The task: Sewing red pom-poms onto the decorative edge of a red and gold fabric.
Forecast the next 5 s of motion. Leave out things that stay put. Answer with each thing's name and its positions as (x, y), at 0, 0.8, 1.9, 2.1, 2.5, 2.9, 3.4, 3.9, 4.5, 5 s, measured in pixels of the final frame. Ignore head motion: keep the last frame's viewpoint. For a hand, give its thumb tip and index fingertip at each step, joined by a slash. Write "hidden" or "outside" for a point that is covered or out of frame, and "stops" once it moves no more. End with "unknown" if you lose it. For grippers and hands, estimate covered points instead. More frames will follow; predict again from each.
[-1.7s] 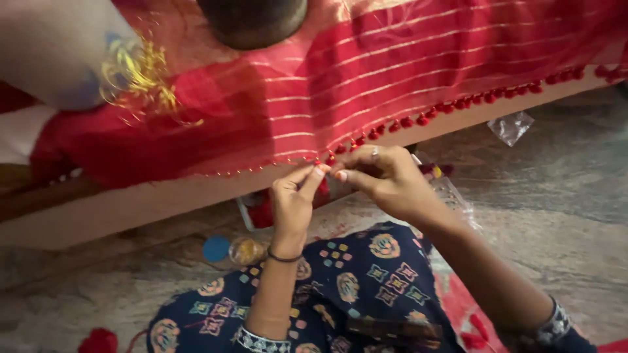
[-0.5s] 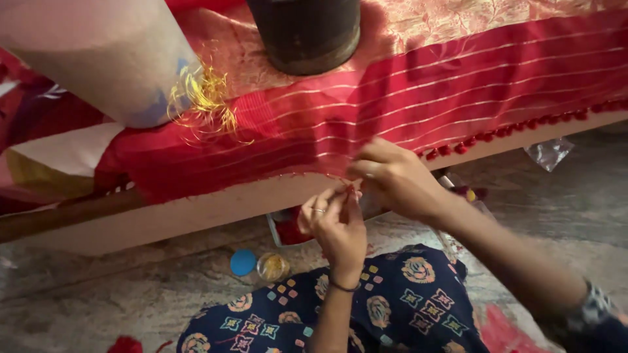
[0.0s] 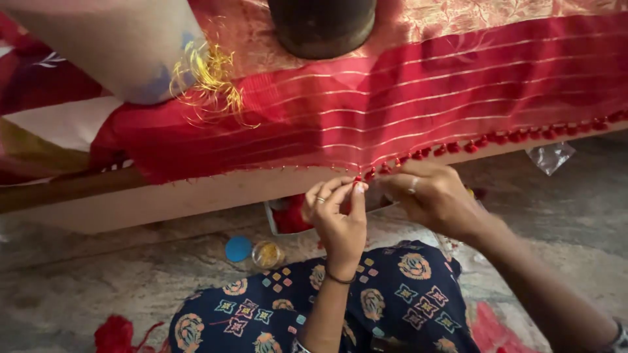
red thread bundle: (359, 186) (366, 197) (363, 181) (365, 185) (371, 194) (366, 197) (363, 200) (372, 197) (363, 197) (380, 197)
left hand: (360, 188)/(362, 185) (365, 188)/(371, 186) (363, 185)/(360, 181) (369, 186)/(362, 176) (371, 186)/(366, 189) (368, 191)/(362, 187) (358, 181)/(358, 175) (366, 182)/(363, 180) (357, 177)/(356, 178) (380, 185)/(378, 181)
right hand: (388, 189)/(380, 180) (382, 191)/(376, 181) (382, 187)/(374, 176) (380, 191)/(371, 180) (383, 178)/(382, 176) (379, 178)/(374, 179) (385, 178)/(378, 179) (379, 182)/(378, 174) (386, 184)/(389, 186) (394, 181)/(393, 181)

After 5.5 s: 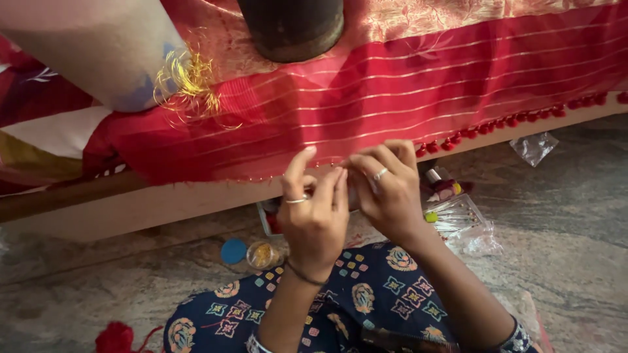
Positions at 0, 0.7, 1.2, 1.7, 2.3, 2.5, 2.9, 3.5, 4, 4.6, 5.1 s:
black-handled scissors: hidden hidden hidden hidden hidden hidden hidden hidden outside (426, 296) (409, 245)
dark brown comb: (407, 341) (407, 341) (407, 341) (407, 341) (407, 341) (414, 338) (419, 351) (398, 330) stops
red thread bundle: (360, 191) (361, 191) (370, 186) (379, 186) (355, 179) (358, 170) (378, 184) (378, 184) (368, 174) (356, 179) (350, 192)
left hand: (341, 172)/(337, 168) (344, 170)/(341, 173) (344, 171)/(343, 174) (361, 172)/(371, 189) (336, 171)/(342, 163) (354, 177)/(341, 156) (365, 170)/(336, 164) (347, 165)/(338, 159) (350, 162)/(340, 155) (335, 173)/(335, 170) (329, 181)/(330, 180)
right hand: (354, 169)/(349, 158) (380, 174)/(377, 171) (377, 176)/(377, 175) (385, 160)/(380, 162) (375, 239)/(374, 237) outside outside outside outside (437, 334)/(453, 336) (427, 278)/(438, 290)

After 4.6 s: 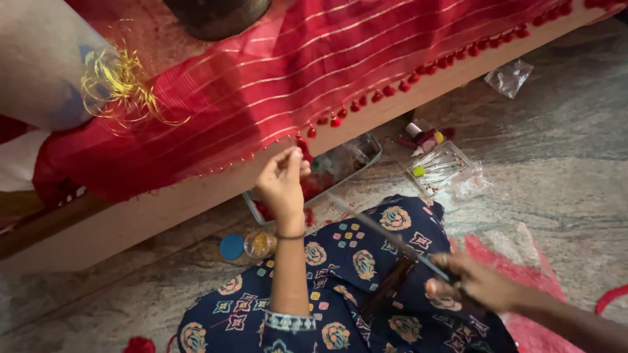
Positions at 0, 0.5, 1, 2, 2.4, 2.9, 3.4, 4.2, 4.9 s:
black-handled scissors: (412, 255) (384, 208) (383, 208) (422, 200) (416, 164) (395, 162) (396, 160) hidden hidden
red thread bundle: (304, 152) (296, 167) (297, 169) (310, 175) (301, 162) (299, 168) (300, 170) (300, 194) hidden
red thread bundle: (498, 292) (498, 292) (498, 292) (498, 292) (498, 292) (498, 292) (498, 292) (498, 292) (381, 217)
long steel needle: (525, 317) (525, 317) (525, 317) (525, 317) (525, 317) (525, 317) (525, 317) (525, 317) (403, 212)
left hand: (295, 152)/(295, 148) (290, 161)/(291, 159) (293, 162)/(294, 162) (304, 151)/(311, 145) (306, 163)/(318, 161) (303, 167)/(316, 166) (304, 165)/(316, 166) (296, 175)/(307, 172) (282, 182)/(278, 181)
right hand: (428, 289)/(445, 287) (405, 237)/(420, 246) (404, 236)/(419, 247) (436, 229)/(435, 221) (433, 208)/(436, 168) (409, 202)/(424, 167) (413, 201)/(433, 173) unknown

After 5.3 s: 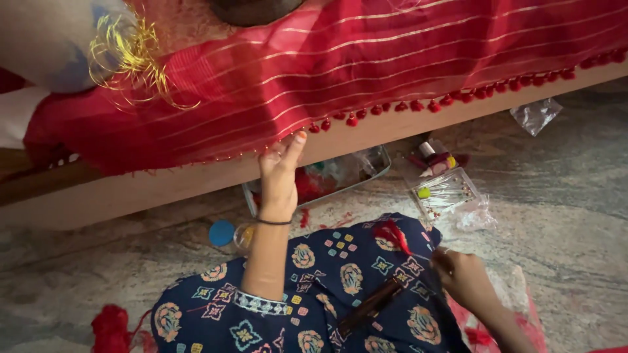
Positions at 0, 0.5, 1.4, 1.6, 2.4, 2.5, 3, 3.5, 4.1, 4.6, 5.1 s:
red thread bundle: (391, 234) (397, 232) (313, 166) (312, 169) (304, 185) (304, 185) (304, 189) (315, 181) (312, 181) (312, 179) (308, 183)
long steel needle: (421, 257) (420, 233) (311, 153) (309, 153) (306, 154) stops
left hand: (301, 140)/(298, 134) (302, 138)/(296, 136) (312, 158)/(313, 156) (313, 159)/(311, 159) (311, 163)/(312, 160) stops
right hand: (436, 264)/(434, 259) (409, 233)/(412, 230) (328, 156)/(323, 148) (328, 154)/(325, 149) (325, 153)/(322, 149) (326, 154)/(321, 149) (319, 160)/(317, 159) stops

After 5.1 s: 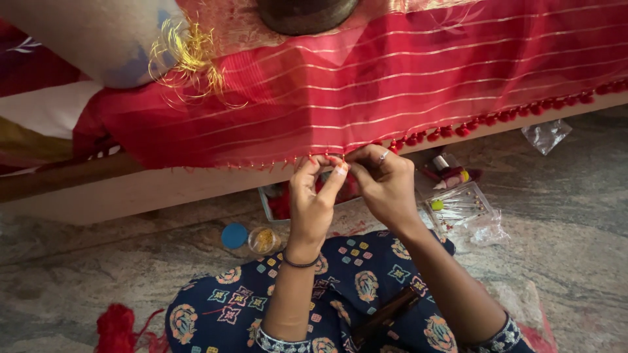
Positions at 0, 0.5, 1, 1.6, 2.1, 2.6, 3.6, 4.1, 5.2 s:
red thread bundle: (348, 184) (348, 185) (346, 188) (340, 203) (342, 188) (358, 189) (356, 159) (362, 153) (337, 186)
long steel needle: (344, 157) (345, 157) (343, 157) (342, 160) hidden hidden (372, 98) (384, 94) hidden
left hand: (343, 166)/(343, 168) (342, 167)/(342, 167) (341, 166)/(341, 167) (339, 165)/(340, 165) (352, 178)/(344, 157) (361, 181)/(364, 167) (348, 176)/(364, 174) (352, 175)/(365, 170) (337, 186)/(329, 188)
right hand: (351, 162)/(347, 162) (351, 163)/(347, 161) (349, 163)/(346, 162) (345, 166)/(346, 164) (363, 158)/(359, 156) (370, 167)/(367, 162) (385, 84)/(381, 75) (401, 74)/(400, 69) (343, 177)/(333, 180)

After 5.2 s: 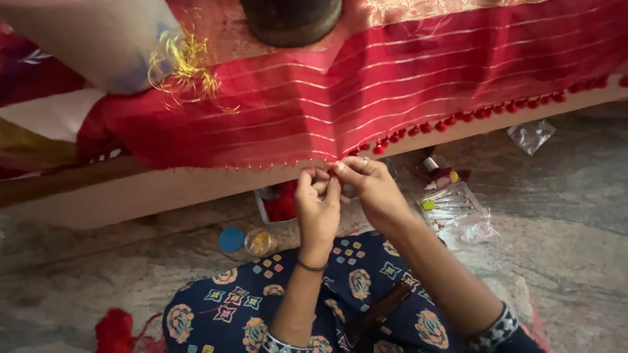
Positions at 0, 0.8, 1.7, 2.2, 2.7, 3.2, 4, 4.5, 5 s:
dark brown comb: (379, 312) (379, 312) (379, 312) (379, 312) (379, 312) (404, 209) (391, 180) (387, 185) (381, 240)
red thread bundle: (335, 176) (368, 187) (345, 177) (355, 169) (351, 185) (353, 186) (357, 183) (349, 186) (355, 183)
long steel needle: hidden (395, 226) (355, 228) (400, 263) (459, 308) outside outside outside hidden
left hand: (335, 176)/(328, 178) (346, 169)/(358, 164) (340, 175)/(352, 171) (340, 174)/(343, 166) (346, 166)/(360, 163) (346, 162)/(361, 162) (348, 162)/(362, 161) (350, 166)/(359, 165) (356, 178)/(365, 178)
right hand: (340, 168)/(331, 171) (385, 197)/(372, 209) (363, 168)/(359, 164) (356, 177)/(346, 178) (375, 248)/(375, 243) (415, 228)/(405, 216) (409, 191)/(399, 179) (389, 180)/(376, 180) (384, 248)/(380, 244)

